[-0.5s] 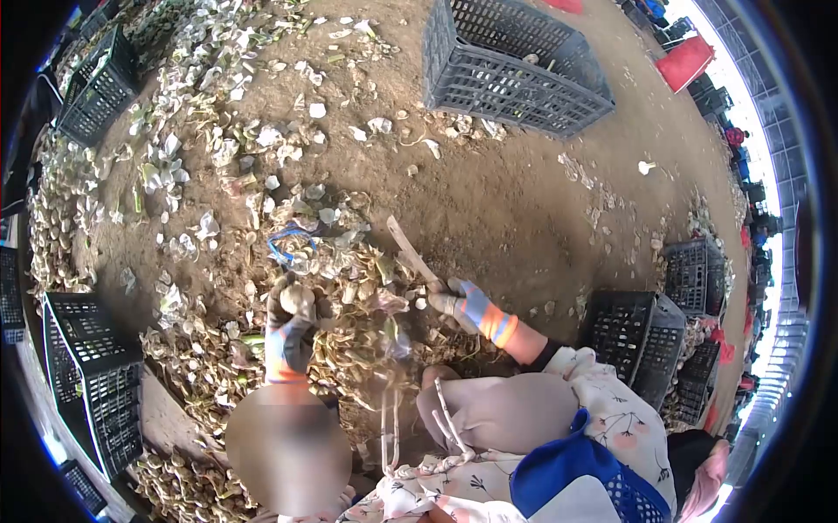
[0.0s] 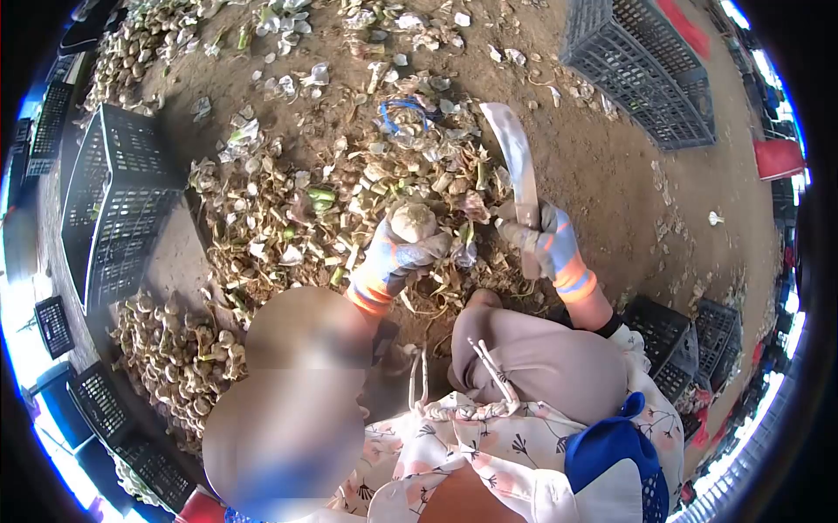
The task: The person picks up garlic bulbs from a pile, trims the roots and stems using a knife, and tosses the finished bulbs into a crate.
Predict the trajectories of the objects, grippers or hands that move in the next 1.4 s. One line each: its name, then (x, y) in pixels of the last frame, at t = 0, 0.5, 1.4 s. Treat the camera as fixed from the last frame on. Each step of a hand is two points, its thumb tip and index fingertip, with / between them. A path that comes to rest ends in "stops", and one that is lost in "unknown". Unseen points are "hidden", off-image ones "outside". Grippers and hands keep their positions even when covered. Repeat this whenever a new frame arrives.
long curved knife: (520, 177) (527, 183) (594, 148)
garlic bulb with stem: (412, 221) (503, 210) hidden
left hand: (444, 244)/(435, 209) (454, 264)/(438, 214) (244, 181)/(230, 170)
right hand: (510, 230)/(505, 203) (514, 212)/(505, 195) (590, 157)/(588, 153)

